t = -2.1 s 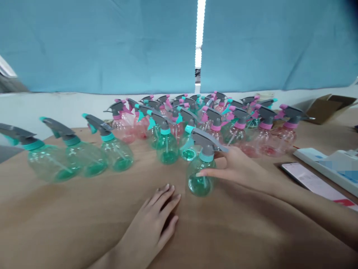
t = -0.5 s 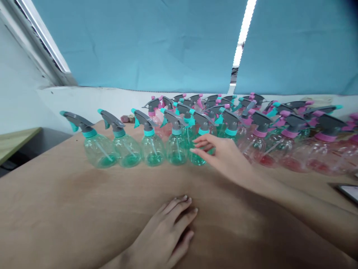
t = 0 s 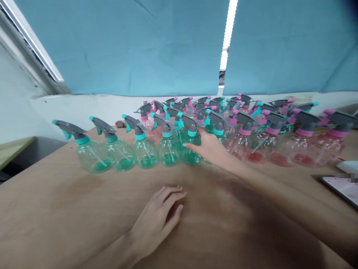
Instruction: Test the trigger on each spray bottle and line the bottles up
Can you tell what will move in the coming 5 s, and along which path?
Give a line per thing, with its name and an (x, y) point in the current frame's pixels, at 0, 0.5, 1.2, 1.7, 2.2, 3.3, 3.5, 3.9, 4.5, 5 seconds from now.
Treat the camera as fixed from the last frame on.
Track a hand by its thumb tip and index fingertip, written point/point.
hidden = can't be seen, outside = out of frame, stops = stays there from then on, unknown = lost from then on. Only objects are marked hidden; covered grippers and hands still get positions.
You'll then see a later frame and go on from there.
darker green spray bottle with grey and teal trigger: (191, 143) (195, 153) (273, 193) (272, 180) (278, 168) stops
left hand: (179, 206)/(189, 199) (186, 182)/(182, 169) (279, 232)/(257, 176) (266, 212)/(252, 171) (228, 197)/(227, 179) stops
right hand: (186, 144)/(196, 134) (188, 156)/(201, 144) (269, 187)/(259, 164) (266, 156)/(262, 153) (262, 150)/(257, 148) (268, 146)/(273, 155) (267, 150)/(255, 147) (266, 150)/(253, 145) (265, 150)/(252, 146) (264, 150)/(263, 156)

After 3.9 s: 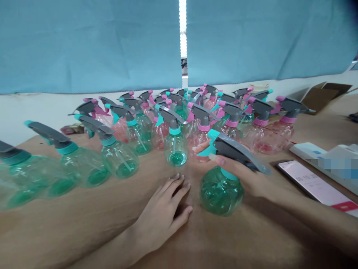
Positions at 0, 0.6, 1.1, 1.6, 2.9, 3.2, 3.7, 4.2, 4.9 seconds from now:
right hand: (212, 158)/(201, 152) (211, 158)/(201, 152) (209, 159)/(209, 166) (212, 155)/(219, 163) (213, 160)/(209, 168) (212, 159)/(201, 151) (212, 158)/(209, 160) (213, 155)/(225, 167) (213, 160)/(205, 154)

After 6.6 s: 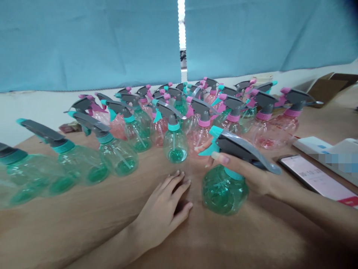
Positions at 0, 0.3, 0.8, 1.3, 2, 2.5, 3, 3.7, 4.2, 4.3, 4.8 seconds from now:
darker green spray bottle with grey and teal trigger: (228, 179) (227, 179) (226, 179) (227, 179) (228, 179) (229, 179) (226, 177) (227, 178) (227, 178) (227, 177) (205, 173)
left hand: (190, 203)/(191, 182) (189, 204)/(190, 183) (189, 204)/(190, 183) (190, 204)/(191, 183) (188, 201)/(191, 183) (185, 196)/(191, 182) (184, 197)/(190, 184) (184, 197)/(191, 183) (183, 197)/(191, 183) (184, 197)/(190, 183) (178, 215)/(183, 196)

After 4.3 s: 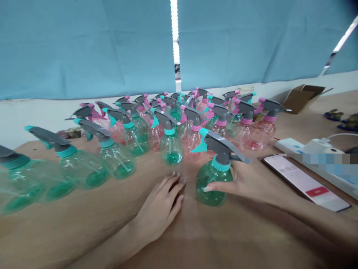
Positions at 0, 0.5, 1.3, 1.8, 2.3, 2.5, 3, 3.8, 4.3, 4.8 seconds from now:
darker green spray bottle with grey and teal trigger: (216, 173) (199, 171) (149, 152) (147, 149) (144, 146) stops
green spray bottle with grey and teal trigger: (171, 140) (171, 140) (171, 140) (171, 140) (171, 140) (170, 142) (183, 172) (233, 179) (233, 174) (226, 172)
left hand: (180, 195)/(186, 183) (175, 212)/(180, 195) (169, 236)/(173, 216) (169, 237)/(174, 216) (166, 232)/(173, 216) (162, 229)/(173, 216) (184, 204)/(168, 170) (240, 215)/(220, 169) (196, 206)/(188, 170) (188, 196)/(188, 176)
right hand: (204, 185)/(206, 165) (195, 187)/(199, 165) (135, 164)/(152, 147) (138, 159)/(151, 143) (167, 146)/(179, 133) (162, 144)/(176, 137) (177, 182)/(192, 170) (217, 168)/(211, 152) (220, 166)/(212, 155) (211, 160)/(205, 162)

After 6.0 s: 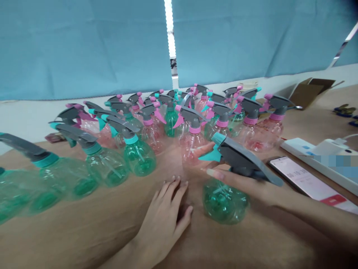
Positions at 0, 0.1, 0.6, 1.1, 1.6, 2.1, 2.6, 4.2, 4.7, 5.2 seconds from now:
right hand: (209, 172)/(204, 172) (208, 174)/(201, 163) (207, 178)/(209, 175) (209, 174)/(209, 173) (218, 176)/(209, 169) unknown

